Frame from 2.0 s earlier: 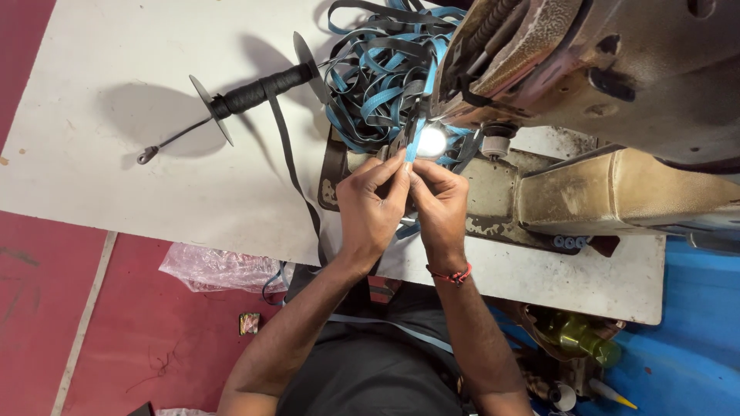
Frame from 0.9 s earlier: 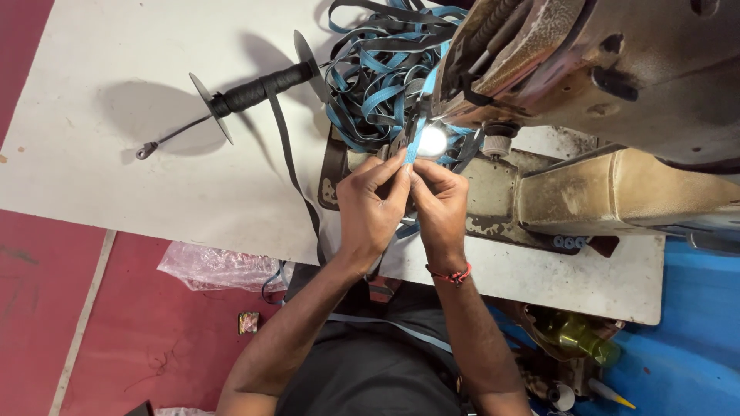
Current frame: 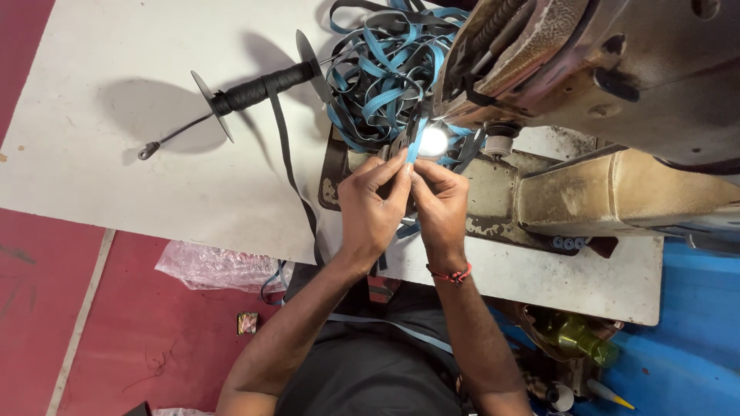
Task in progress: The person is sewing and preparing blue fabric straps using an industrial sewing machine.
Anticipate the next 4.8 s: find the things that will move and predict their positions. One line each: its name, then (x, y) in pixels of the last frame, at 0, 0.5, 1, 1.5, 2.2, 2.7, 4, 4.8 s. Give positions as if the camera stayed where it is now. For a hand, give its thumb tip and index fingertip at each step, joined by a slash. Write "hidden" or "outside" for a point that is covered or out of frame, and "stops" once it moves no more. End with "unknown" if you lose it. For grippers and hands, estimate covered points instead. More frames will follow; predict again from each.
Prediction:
blue fabric strap: (413, 151) (413, 151) (414, 151) (417, 146) (404, 324) (418, 336) (426, 220) (413, 149)
left hand: (407, 170)/(405, 146) (406, 171)/(406, 146) (406, 170)/(407, 148) (409, 160)/(408, 148) (381, 295)/(382, 290) (401, 331)/(404, 317) (389, 246)/(394, 230) (411, 144)/(404, 135)
right hand: (410, 169)/(398, 162) (409, 169)/(398, 162) (409, 169)/(398, 162) (412, 171)/(401, 159) (431, 321)/(431, 309) (435, 343)/(437, 334) (450, 216)/(431, 222) (406, 167)/(392, 166)

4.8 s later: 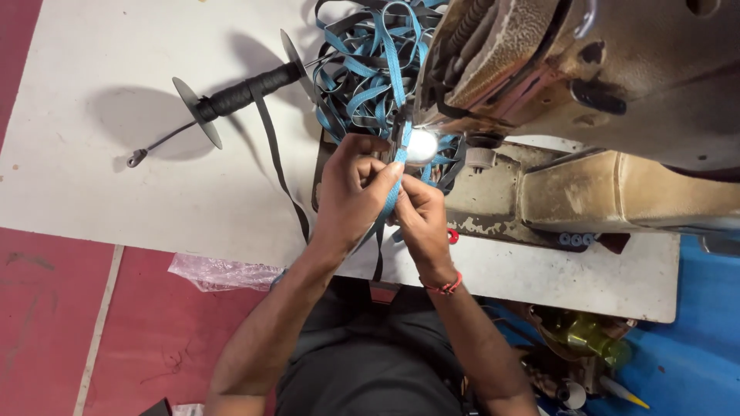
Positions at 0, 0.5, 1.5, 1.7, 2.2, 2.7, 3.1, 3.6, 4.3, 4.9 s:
right hand: (392, 187)/(378, 184) (393, 182)/(380, 194) (398, 177)/(385, 171) stops

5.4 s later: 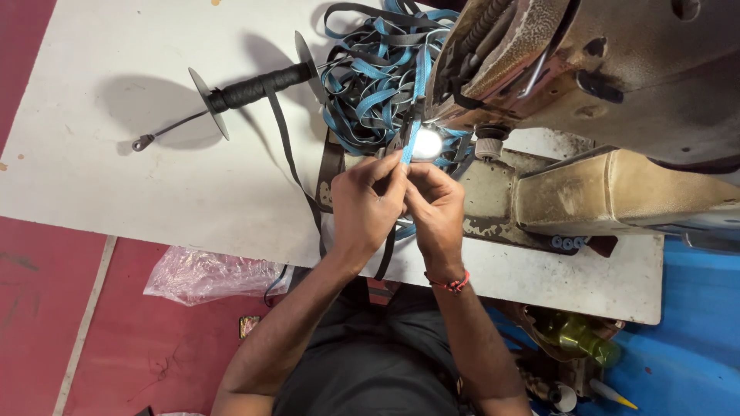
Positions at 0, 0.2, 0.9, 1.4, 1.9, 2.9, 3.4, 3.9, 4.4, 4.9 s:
right hand: (401, 175)/(394, 168) (402, 177)/(393, 167) (409, 201)/(396, 198) (403, 177)/(391, 173) (403, 174)/(392, 169) stops

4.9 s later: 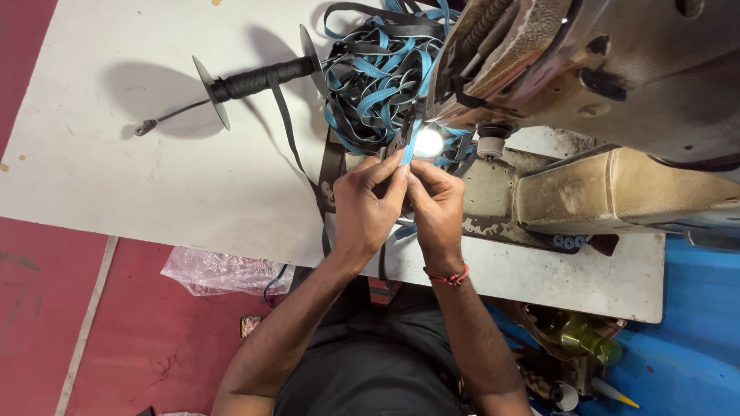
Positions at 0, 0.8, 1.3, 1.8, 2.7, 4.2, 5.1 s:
black fabric tape: (306, 176) (308, 174) (302, 173) (304, 163) (304, 151) (308, 136) (327, 130)

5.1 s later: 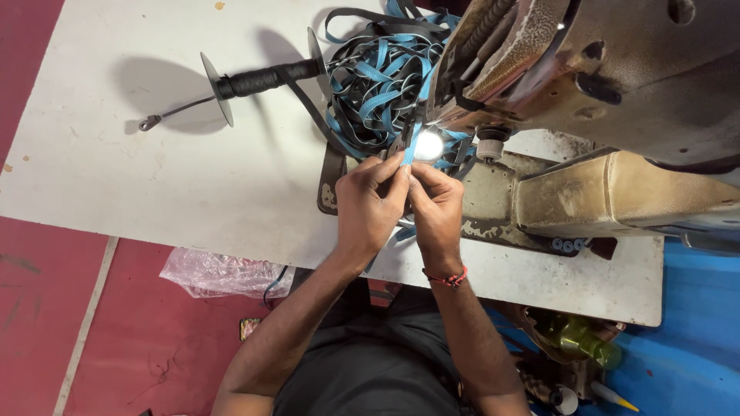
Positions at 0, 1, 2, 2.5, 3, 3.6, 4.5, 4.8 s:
blue fabric strap: (408, 155) (402, 163) (397, 176) (392, 181) (387, 186) (388, 179) (412, 162) (414, 161)
black fabric tape: (327, 134) (331, 141) (328, 149) (327, 153) (324, 158) (322, 161) (319, 169) (318, 170)
spool of black tape on a metal rod: (271, 77) (271, 77) (271, 77) (271, 77) (278, 109) (274, 111) (275, 123) (276, 127)
left hand: (405, 169)/(403, 153) (396, 181)/(397, 152) (388, 196)/(390, 182) (384, 200)/(386, 193) (371, 214)/(374, 206) (364, 217)/(360, 211) (358, 212)/(360, 200) (362, 222)/(361, 206)
right hand: (407, 174)/(395, 166) (400, 177)/(393, 163) (390, 202)/(383, 187) (394, 202)/(388, 185) (387, 202)/(377, 194) (381, 191)/(373, 193) (405, 169)/(392, 171) (410, 170)/(396, 169)

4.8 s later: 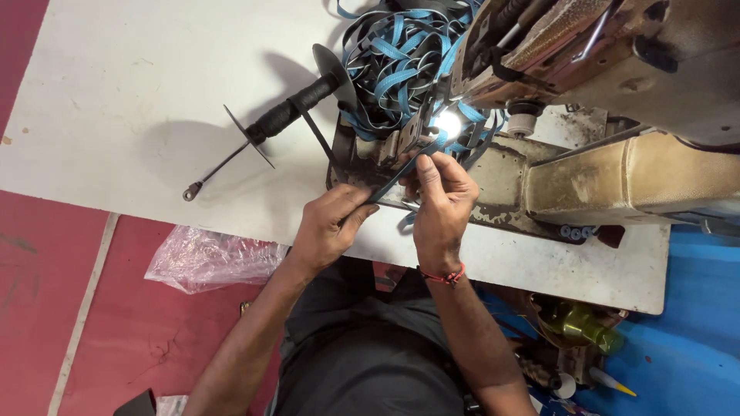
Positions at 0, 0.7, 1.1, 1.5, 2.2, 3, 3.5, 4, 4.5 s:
blue fabric strap: (430, 148) (441, 138) (463, 134) (468, 127) (468, 115) (466, 116) (424, 164) stops
black fabric tape: (330, 155) (322, 152) (323, 143) (359, 158) (379, 165) (391, 167) (402, 157) (396, 156) (394, 157)
spool of black tape on a metal rod: (293, 107) (289, 113) (288, 111) (297, 111) (309, 121) (318, 128) (323, 116) stops
red thread snips: (463, 229) (463, 229) (463, 229) (463, 229) (463, 229) (463, 229) (426, 206) (450, 220) (394, 211)
left hand: (373, 210)/(373, 193) (353, 192)/(356, 177) (344, 170)/(349, 159) (338, 168)/(350, 156) (363, 179)/(367, 171) (368, 189)/(387, 174) (359, 175)/(391, 152) (347, 170)/(389, 152) (347, 174)/(387, 150)
right hand: (426, 157)/(412, 155) (439, 146)/(425, 146) (472, 139)/(461, 134) (482, 129)/(469, 127) (478, 112)/(466, 113) (478, 118)/(467, 122) (435, 230)/(438, 216) (454, 234)/(459, 218) (406, 213)/(391, 218)

